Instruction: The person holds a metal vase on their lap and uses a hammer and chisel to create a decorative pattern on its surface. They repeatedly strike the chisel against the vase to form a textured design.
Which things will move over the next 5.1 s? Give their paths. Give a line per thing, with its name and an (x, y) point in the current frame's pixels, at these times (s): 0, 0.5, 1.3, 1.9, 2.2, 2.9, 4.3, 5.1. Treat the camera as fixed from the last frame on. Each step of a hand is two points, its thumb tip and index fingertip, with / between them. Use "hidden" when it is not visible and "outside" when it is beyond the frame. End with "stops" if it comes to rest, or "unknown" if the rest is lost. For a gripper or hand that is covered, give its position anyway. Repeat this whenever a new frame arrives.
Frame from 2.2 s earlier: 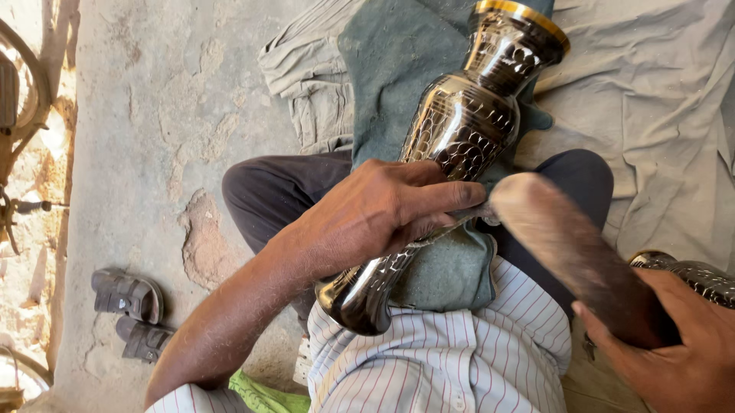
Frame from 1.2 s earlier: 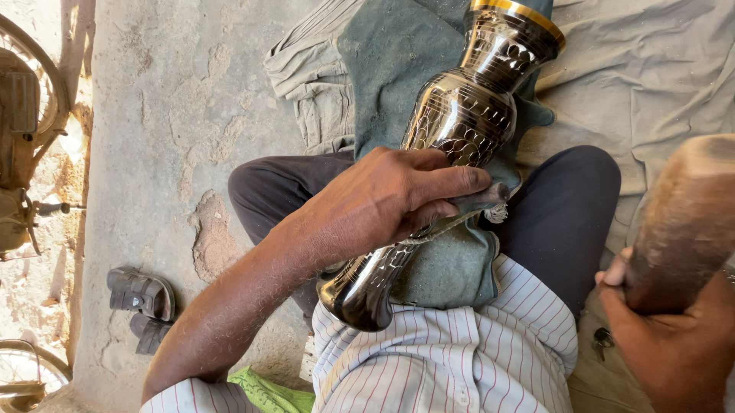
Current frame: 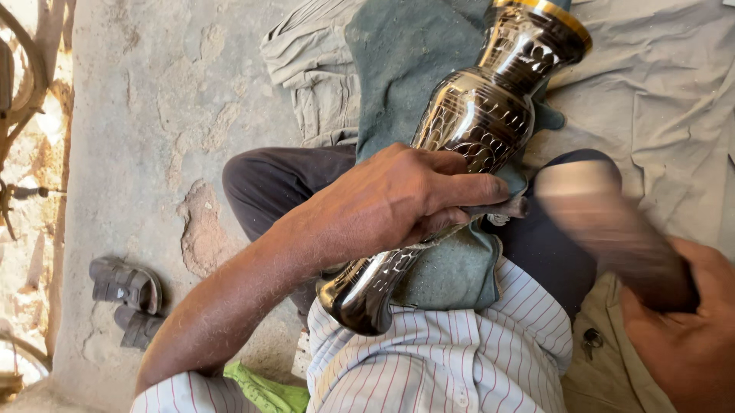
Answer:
wooden mallet stick: (614, 235) (703, 273) (708, 279) (716, 245) (630, 242) (724, 280) (613, 253) outside
small metal chisel: (501, 208) (505, 208) (505, 208) (509, 205) (494, 205) (499, 184) (356, 164) (442, 198)
left hand: (466, 223)/(500, 193) (473, 224)/(513, 193) (472, 220)/(514, 192) (474, 221)/(517, 185) (473, 217)/(519, 184) (482, 206)/(509, 167) (376, 198)/(369, 179) (436, 223)/(441, 184)
right hand: (625, 279)/(651, 249) (633, 287)/(663, 241) (634, 275)/(665, 246) (639, 272)/(666, 248) (659, 285)/(668, 263) (656, 267)/(681, 264) (576, 293)/(591, 269) (680, 265)/(692, 245)

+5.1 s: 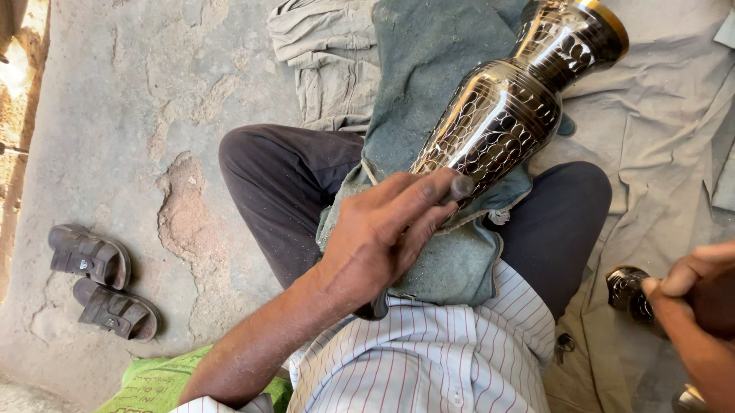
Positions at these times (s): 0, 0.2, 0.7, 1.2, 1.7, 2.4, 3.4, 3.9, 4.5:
wooden mallet stick: (714, 304) (621, 208) (623, 219) (626, 229) (620, 220) (656, 197) (641, 209) (689, 204) outside
small metal chisel: (457, 188) (462, 185) (474, 189) (469, 202) (465, 216) (469, 191) stops
engraved metal vase with gold rim: (473, 155) (475, 152) (478, 151) (479, 152) (478, 153) (479, 146) stops
left hand: (448, 213)/(459, 174) (448, 211)/(456, 174) (454, 217)/(470, 177) (453, 217)/(476, 179) (460, 227)/(483, 201) (448, 216)/(468, 176) (456, 214)/(481, 172) (451, 216)/(475, 177) (452, 214)/(475, 170)
right hand: (656, 279)/(669, 261) (691, 261)/(694, 254) (693, 261)/(701, 255) (682, 271)/(698, 260) (659, 287)/(676, 251) (685, 265)/(701, 245) (694, 268)/(704, 245) stops

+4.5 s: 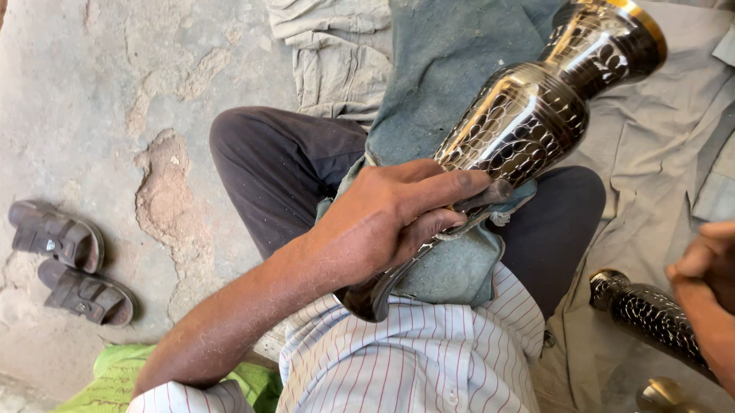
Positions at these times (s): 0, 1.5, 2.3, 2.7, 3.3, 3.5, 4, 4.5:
wooden mallet stick: (724, 275) (656, 214) (621, 217) (697, 280) (651, 259) (648, 266) (709, 290) (554, 258)
small metal chisel: (486, 195) (492, 202) (492, 199) (511, 206) (516, 220) (518, 220) (517, 282) (460, 332)
engraved metal vase with gold rim: (497, 147) (494, 150) (497, 148) (498, 149) (497, 150) (498, 149) (462, 177) (462, 177)
left hand: (463, 218)/(490, 175) (468, 227)/(497, 182) (478, 223)/(497, 186) (485, 230)/(517, 196) (480, 235)/(522, 203) (486, 233)/(529, 202) (466, 259)/(534, 247) (416, 322)/(446, 307)
right hand: (672, 280)/(679, 254) (676, 272)/(681, 270) (625, 285)/(645, 254) (622, 281)/(658, 270) (691, 289)/(661, 293) (702, 305)/(668, 301) (620, 328)/(645, 316) (525, 264)/(536, 257)

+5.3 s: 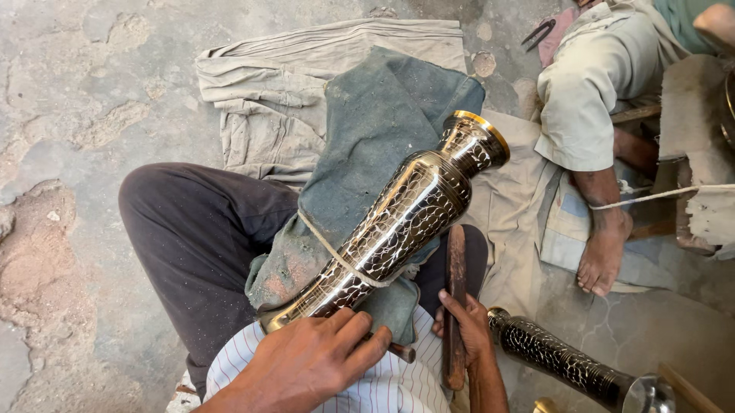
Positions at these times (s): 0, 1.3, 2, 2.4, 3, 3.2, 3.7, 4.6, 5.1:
wooden mallet stick: (455, 301) (449, 292) (449, 306) (456, 309) (551, 277) (569, 287) (483, 262) (542, 246) (513, 254)
small metal chisel: (397, 350) (420, 361) (366, 347) (387, 239) (431, 232) (434, 245) (427, 250) (442, 246) (446, 247)
engraved metal vase with gold rim: (390, 227) (390, 227) (390, 227) (390, 227) (432, 226) (439, 227) (441, 223) (439, 218) (433, 214)
left hand: (349, 358)/(376, 329) (379, 367)/(410, 343) (386, 356)/(395, 343) (400, 267)/(402, 236) (418, 254)/(432, 220) (420, 260)/(438, 228) (419, 263)/(437, 234) (422, 264)/(442, 234) (426, 263)/(437, 239)
right hand: (442, 293)/(443, 297) (439, 274)/(437, 280) (438, 285)/(437, 287) (441, 294)/(439, 288) (490, 337)/(505, 314) (517, 326)/(533, 313) (528, 307)/(543, 266) (521, 310)/(535, 277) (523, 305)/(536, 282)

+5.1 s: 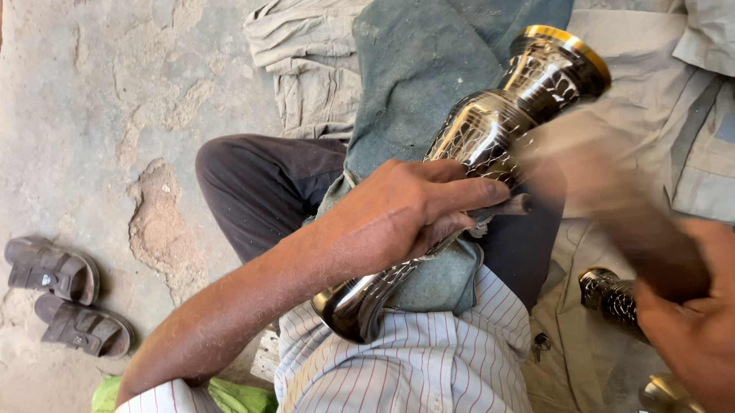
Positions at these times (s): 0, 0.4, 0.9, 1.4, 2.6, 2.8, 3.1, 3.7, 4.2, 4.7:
wooden mallet stick: (620, 206) (654, 211) (598, 190) (699, 250) (712, 287) (725, 280) (630, 221) (722, 206) (641, 232) (679, 213)
small metal chisel: (505, 206) (509, 209) (509, 209) (507, 207) (504, 197) (503, 194) (502, 197) (502, 187) (498, 196) (509, 193)
left hand: (478, 225)/(495, 196) (472, 228)/(506, 191) (477, 229)/(509, 193) (478, 227)/(510, 191) (479, 224)/(506, 180) (472, 222)/(503, 181) (479, 221)/(508, 185) (473, 220)/(504, 172) (478, 219)/(505, 178) (482, 220)/(508, 181)
right hand: (630, 272)/(654, 243) (629, 263)/(644, 242) (608, 247)/(626, 210) (617, 245)/(655, 220) (660, 280)/(685, 267) (672, 283)/(683, 271) (666, 284)/(683, 255) (686, 279)/(698, 277) (683, 280)/(692, 270) (681, 283)/(673, 255)

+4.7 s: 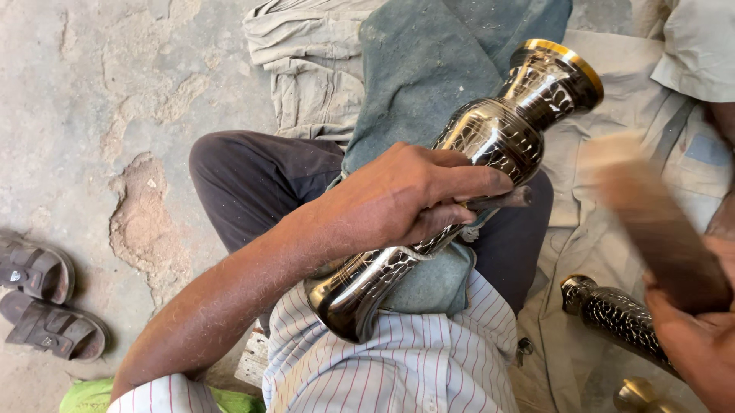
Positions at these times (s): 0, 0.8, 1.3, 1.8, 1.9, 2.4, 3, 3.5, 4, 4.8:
wooden mallet stick: (655, 224) (720, 278) (710, 278) (645, 232) (714, 277) (719, 241) (724, 216) (649, 225) (668, 333) (578, 325)
small metal chisel: (505, 198) (509, 195) (507, 196) (501, 198) (504, 189) (504, 193) (498, 195) (498, 201) (341, 156) (470, 180)
left hand: (479, 223)/(505, 187) (481, 215)/(516, 180) (479, 218)/(510, 181) (477, 221)/(504, 184) (476, 218)/(508, 177) (478, 217)/(508, 181) (470, 219)/(504, 181) (475, 224)/(513, 187) (362, 189)/(355, 168) (463, 207)/(476, 170)
right hand: (656, 290)/(649, 264) (664, 273)/(671, 288) (650, 265)/(654, 271) (664, 283)/(674, 283) (665, 280)/(677, 277) (658, 272)/(675, 249) (674, 275)/(687, 268) (671, 281)/(690, 269) (583, 300)/(614, 294) (493, 300)/(509, 293)

